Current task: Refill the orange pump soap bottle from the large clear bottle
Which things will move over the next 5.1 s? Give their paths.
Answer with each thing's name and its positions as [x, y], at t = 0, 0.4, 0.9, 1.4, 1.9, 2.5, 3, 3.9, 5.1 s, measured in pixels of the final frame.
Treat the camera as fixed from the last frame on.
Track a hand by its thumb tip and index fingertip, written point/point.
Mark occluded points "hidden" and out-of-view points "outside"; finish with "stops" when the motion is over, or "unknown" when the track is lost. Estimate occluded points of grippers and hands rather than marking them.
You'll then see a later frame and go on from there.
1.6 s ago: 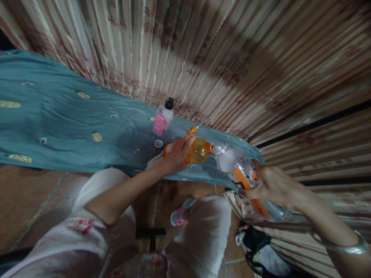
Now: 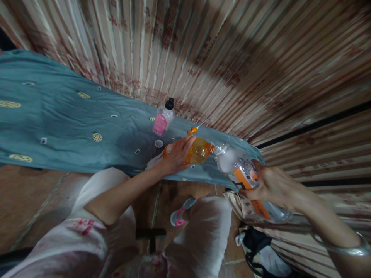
orange soap bottle: [191, 152] [191, 153] [191, 152] [191, 153] [190, 153] [190, 151] [189, 145] [186, 143] [175, 138]
large clear bottle with orange label: [250, 181] [250, 182] [251, 183] [251, 182] [250, 182] [241, 179] [222, 173] [209, 164] [215, 179]
left hand: [189, 162]/[195, 138] [189, 161]/[195, 138] [189, 162]/[197, 138] [188, 162]/[196, 139] [189, 162]/[196, 138] [189, 160]/[194, 135] [188, 161]/[189, 130] [187, 157]/[185, 128] [177, 148]/[171, 126]
right hand: [243, 189]/[251, 178] [243, 190]/[251, 177] [244, 190]/[252, 179] [244, 190]/[252, 179] [244, 190]/[251, 179] [233, 187]/[242, 176] [215, 180]/[224, 170] [200, 171]/[209, 165] [203, 185]/[213, 180]

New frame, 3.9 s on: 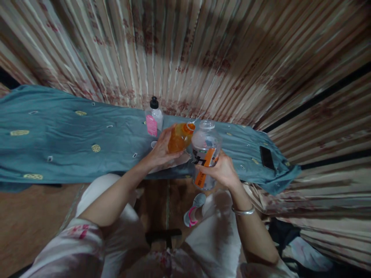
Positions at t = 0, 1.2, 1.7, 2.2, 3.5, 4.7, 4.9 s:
orange soap bottle: [179, 139] [166, 136] [163, 137] [166, 138] [167, 141] stops
large clear bottle with orange label: [205, 156] [213, 171] [213, 169] [212, 160] [209, 153] [208, 157] [210, 163]
left hand: [183, 153]/[177, 124] [174, 146]/[163, 125] [170, 147]/[162, 127] [173, 148]/[166, 126] [182, 179]/[174, 149] [203, 196]/[189, 151] [201, 194]/[195, 157]
right hand: [196, 165]/[206, 157] [200, 178]/[213, 173] [202, 178]/[211, 167] [204, 164]/[207, 157] [194, 160]/[209, 150] [209, 181]/[211, 152] [202, 176]/[211, 163]

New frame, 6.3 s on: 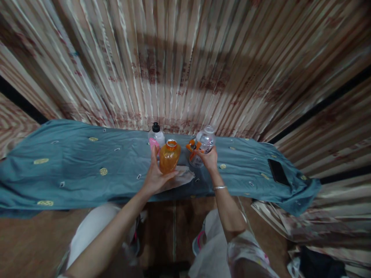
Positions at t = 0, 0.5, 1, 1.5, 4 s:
orange soap bottle: [169, 158] [169, 159] [169, 159] [169, 159] [174, 166]
right hand: [195, 148]/[203, 147] [194, 153]/[205, 149] [197, 156]/[210, 146] unknown

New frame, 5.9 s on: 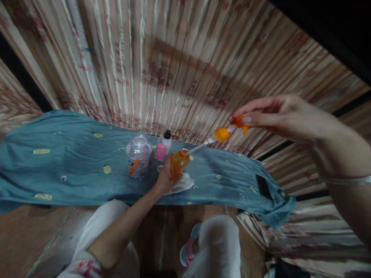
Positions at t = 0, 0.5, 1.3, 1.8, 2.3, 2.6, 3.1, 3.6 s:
orange pump head with tube: [222, 134] [186, 150] [189, 148] stops
right hand: [233, 116]/[231, 119] [187, 149]/[189, 141] [182, 158]/[182, 151] [180, 158]/[183, 152] [178, 156]/[185, 147] [182, 157]/[180, 151] [178, 155]/[184, 151] [183, 156]/[181, 150]

